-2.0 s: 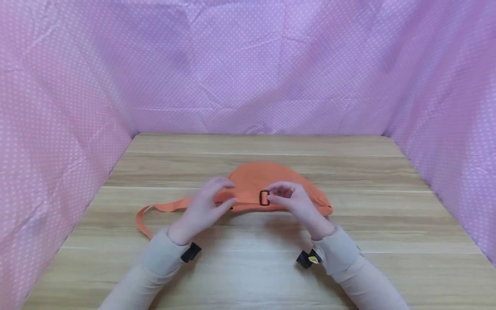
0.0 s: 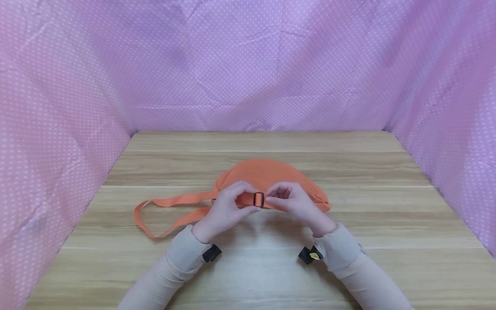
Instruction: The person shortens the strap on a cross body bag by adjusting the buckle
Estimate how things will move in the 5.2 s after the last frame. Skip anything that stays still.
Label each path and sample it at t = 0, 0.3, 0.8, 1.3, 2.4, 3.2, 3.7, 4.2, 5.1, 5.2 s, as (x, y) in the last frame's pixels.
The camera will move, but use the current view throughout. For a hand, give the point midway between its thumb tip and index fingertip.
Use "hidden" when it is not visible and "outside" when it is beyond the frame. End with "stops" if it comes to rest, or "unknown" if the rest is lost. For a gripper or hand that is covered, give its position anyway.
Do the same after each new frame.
right hand: (264, 199) (263, 193) (266, 202) (275, 199) (264, 198) (275, 198) (267, 195) (268, 196) (264, 196) (263, 197)

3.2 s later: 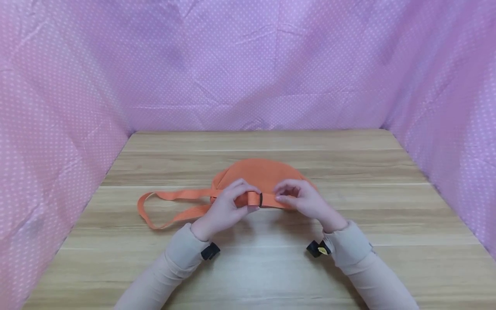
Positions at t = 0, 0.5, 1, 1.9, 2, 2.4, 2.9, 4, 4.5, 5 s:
left hand: (259, 203) (261, 203) (262, 207) (259, 200) (259, 200) (256, 199) (238, 199) (208, 200) (199, 195) (237, 190)
right hand: (272, 197) (264, 194) (265, 195) (262, 195) (261, 196) (261, 198) (260, 197) (270, 188) (270, 192) (264, 190)

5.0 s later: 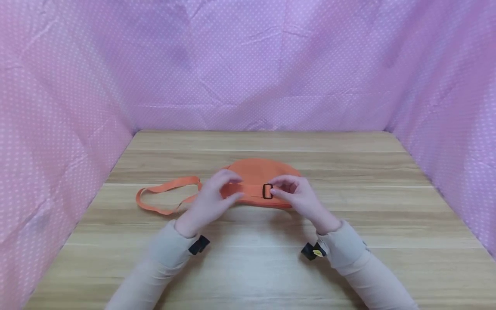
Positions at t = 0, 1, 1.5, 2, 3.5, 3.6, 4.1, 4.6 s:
left hand: (242, 190) (263, 196) (264, 197) (265, 201) (262, 198) (263, 197) (262, 197) (242, 194)

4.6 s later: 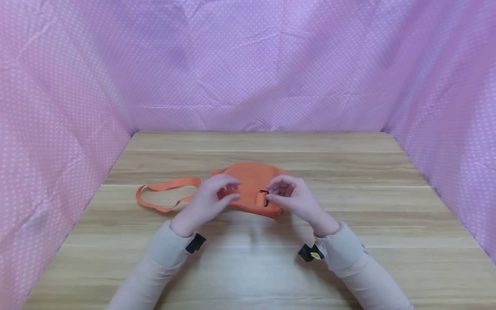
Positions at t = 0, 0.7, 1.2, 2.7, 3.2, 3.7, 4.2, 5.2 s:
left hand: (239, 194) (234, 199) (232, 199) (232, 197) (223, 196) (214, 212) (213, 214) (214, 224)
right hand: (265, 194) (267, 195) (266, 199) (289, 191) (298, 187) (303, 191) (309, 195) (302, 212)

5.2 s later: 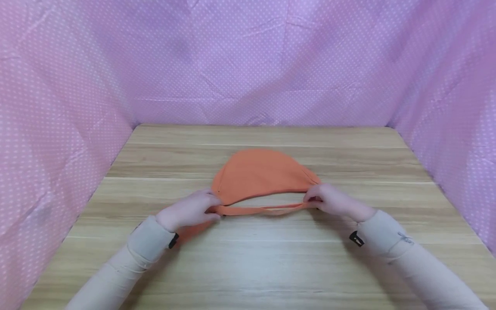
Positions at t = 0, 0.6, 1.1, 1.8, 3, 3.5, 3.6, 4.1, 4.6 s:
left hand: (217, 220) (212, 218) (211, 223) (207, 222) (204, 217) (195, 210) (194, 209) (203, 211) (210, 209)
right hand: (305, 208) (335, 194) (330, 210) (339, 209) (336, 210) (349, 208) (350, 207) (336, 214) (297, 197)

